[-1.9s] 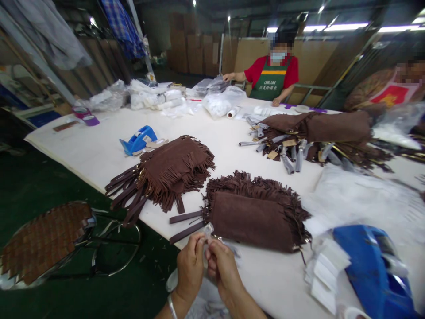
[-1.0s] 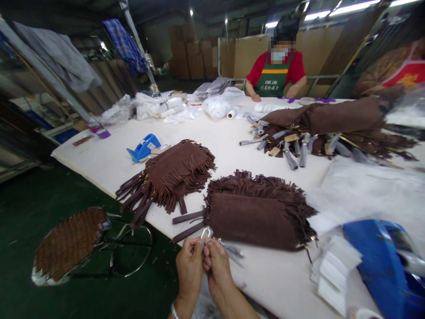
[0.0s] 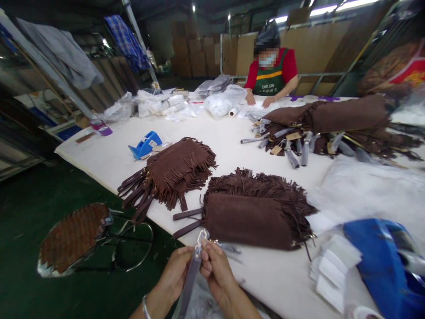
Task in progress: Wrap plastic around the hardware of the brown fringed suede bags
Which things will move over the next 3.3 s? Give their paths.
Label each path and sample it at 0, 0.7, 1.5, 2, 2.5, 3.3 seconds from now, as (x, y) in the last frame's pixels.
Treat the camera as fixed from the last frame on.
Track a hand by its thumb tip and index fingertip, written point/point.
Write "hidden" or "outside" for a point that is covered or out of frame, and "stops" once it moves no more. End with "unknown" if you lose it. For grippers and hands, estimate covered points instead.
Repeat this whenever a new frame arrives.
long clear plastic sleeve: (191, 276) (191, 277) (191, 282) (185, 286) (191, 288) (193, 282)
right hand: (205, 242)/(204, 247) (205, 243)/(203, 248) (203, 247)/(203, 251) (202, 246)/(204, 249) (204, 253)/(199, 254) (213, 256)/(211, 246)

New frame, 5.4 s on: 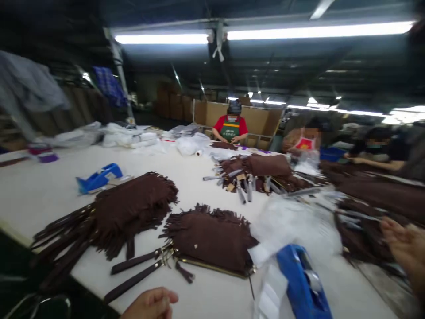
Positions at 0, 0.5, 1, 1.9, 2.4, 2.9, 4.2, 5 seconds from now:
brown fringed suede bag: (211, 239) (214, 236) (211, 236) (196, 249) (197, 249) (197, 249) (209, 245) (209, 245)
small clear plastic sleeve: hidden hidden hidden hidden hidden hidden (271, 302) outside

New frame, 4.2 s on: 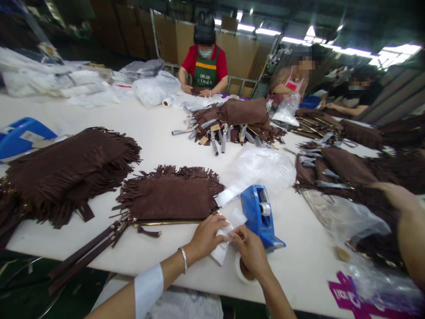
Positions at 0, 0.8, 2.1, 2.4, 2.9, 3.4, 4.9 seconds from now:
small clear plastic sleeve: (227, 230) (176, 262) (96, 266) (85, 268) (95, 263) (100, 266) (101, 270)
left hand: (228, 239)/(231, 226) (169, 272)/(164, 269) (87, 277)/(81, 291) (75, 279)/(72, 295) (86, 266)/(87, 277) (91, 277)/(90, 288) (93, 277)/(98, 282)
right hand: (234, 232)/(233, 239) (187, 251)/(195, 263) (109, 240)/(118, 241) (104, 227)/(114, 237) (109, 241)/(114, 249) (106, 243)/(113, 242) (111, 244)/(124, 251)

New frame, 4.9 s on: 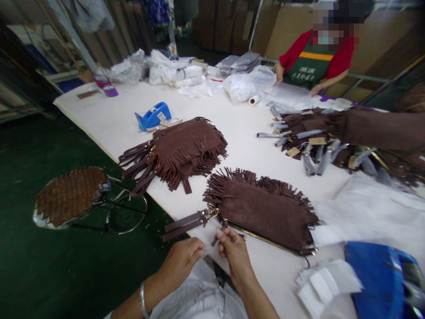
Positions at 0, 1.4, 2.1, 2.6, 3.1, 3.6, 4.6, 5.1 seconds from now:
small clear plastic sleeve: (209, 249) (218, 243) (211, 246) (213, 247) (218, 249) stops
left hand: (204, 251)/(205, 257) (221, 238)/(217, 243) (207, 244)/(203, 251) (214, 241)/(213, 244) (223, 237)/(221, 239) (224, 236)/(221, 238) (224, 234)/(220, 236) (220, 235)/(221, 239)
right hand: (219, 232)/(224, 241) (227, 222)/(227, 230) (224, 240)/(219, 231) (226, 242)/(219, 234) (231, 248)/(224, 234) (227, 239)/(224, 246) (228, 238)/(224, 244) (224, 238)/(221, 241)

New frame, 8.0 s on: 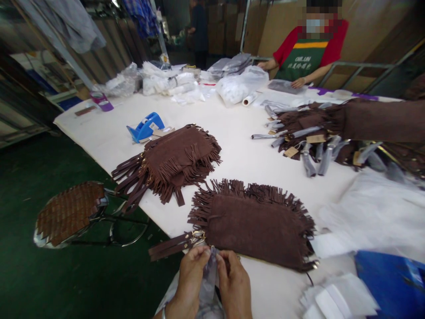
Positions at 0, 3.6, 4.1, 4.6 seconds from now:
piece of clear tape: hidden outside outside (305, 303)
right hand: (220, 258)/(218, 259) outside outside (291, 316)/(282, 303)

